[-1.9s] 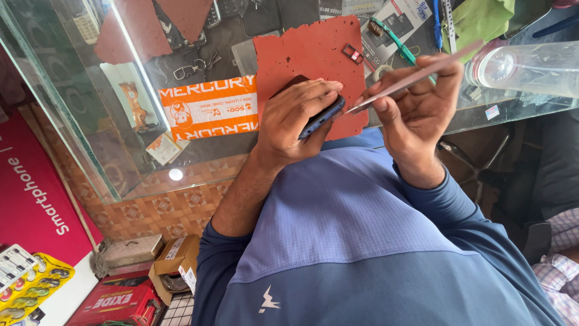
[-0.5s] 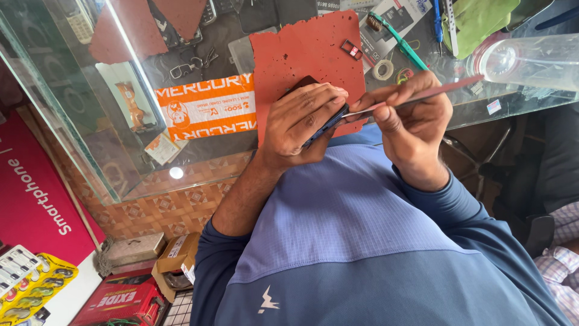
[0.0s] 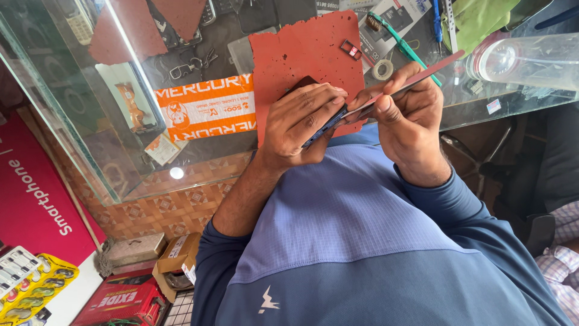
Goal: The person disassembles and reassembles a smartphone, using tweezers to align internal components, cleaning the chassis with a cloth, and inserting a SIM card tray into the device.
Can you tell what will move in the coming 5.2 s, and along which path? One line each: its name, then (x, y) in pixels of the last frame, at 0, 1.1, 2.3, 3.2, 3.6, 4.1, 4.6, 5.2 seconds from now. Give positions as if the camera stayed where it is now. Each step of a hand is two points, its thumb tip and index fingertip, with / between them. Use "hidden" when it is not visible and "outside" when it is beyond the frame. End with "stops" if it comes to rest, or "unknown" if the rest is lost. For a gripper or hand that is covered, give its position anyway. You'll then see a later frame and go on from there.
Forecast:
metal tweezers: (404, 85) (405, 90) (407, 91) (403, 87) (410, 106) (405, 126) (419, 96) (431, 23)
left hand: (341, 119)/(342, 99) (343, 119)/(341, 99) (333, 121)/(333, 95) (332, 118)/(336, 95) (334, 116)/(336, 94) (336, 114)/(340, 93) (340, 116)/(338, 95) (331, 113)/(330, 98)
right hand: (384, 97)/(391, 90) (375, 105)/(384, 99) (387, 99)/(386, 93) (385, 96)/(382, 91) (378, 112)/(383, 102) (369, 119)/(378, 115) (394, 102)/(392, 94) (434, 48)/(441, 43)

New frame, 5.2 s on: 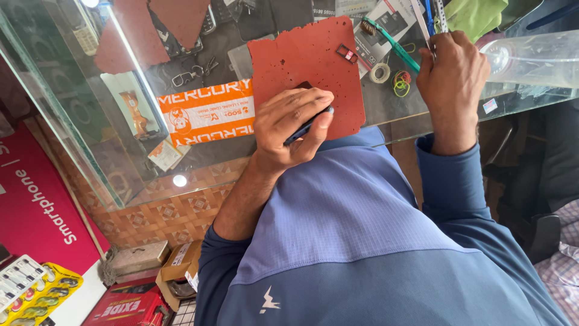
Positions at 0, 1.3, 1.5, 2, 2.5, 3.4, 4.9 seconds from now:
dark blue smartphone: (306, 116) (289, 100) (285, 103) (285, 103) (285, 103) (291, 100) (304, 92)
SIM card tray: (346, 53) (343, 92) (331, 110) (329, 113) (330, 110) (363, 81) hidden
left hand: (327, 114)/(325, 99) (305, 134)/(313, 109) (318, 116)/(316, 103) (321, 115)/(323, 109) (320, 113)/(324, 106) (313, 91)/(251, 77) (301, 100)/(307, 73)
right hand: (426, 52)/(433, 46) (351, 93)/(352, 85) (344, 114)/(345, 107) (342, 118)/(340, 108) (343, 116)/(339, 107) (367, 80)/(382, 61) (337, 78)/(333, 79)

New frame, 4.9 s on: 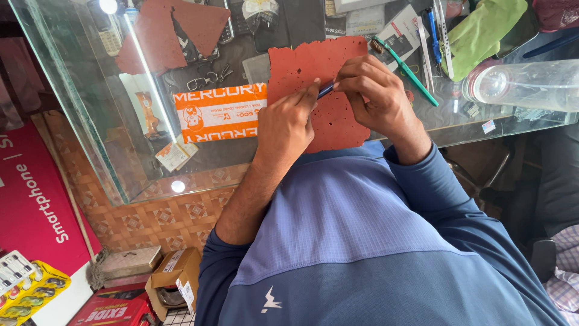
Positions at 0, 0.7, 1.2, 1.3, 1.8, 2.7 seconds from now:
dark blue smartphone: (312, 98) (317, 91) (307, 87) (310, 89) (309, 94) (312, 96)
left hand: (309, 106)/(317, 81) (305, 105)/(315, 83) (263, 77)/(303, 58) (268, 74)/(318, 61) (271, 69)/(328, 73) (272, 73)/(333, 76)
right hand: (344, 87)/(341, 86) (352, 100)/(331, 84) (369, 85)/(377, 55) (368, 87)/(376, 57) (355, 79)/(351, 66) (352, 79)/(347, 70)

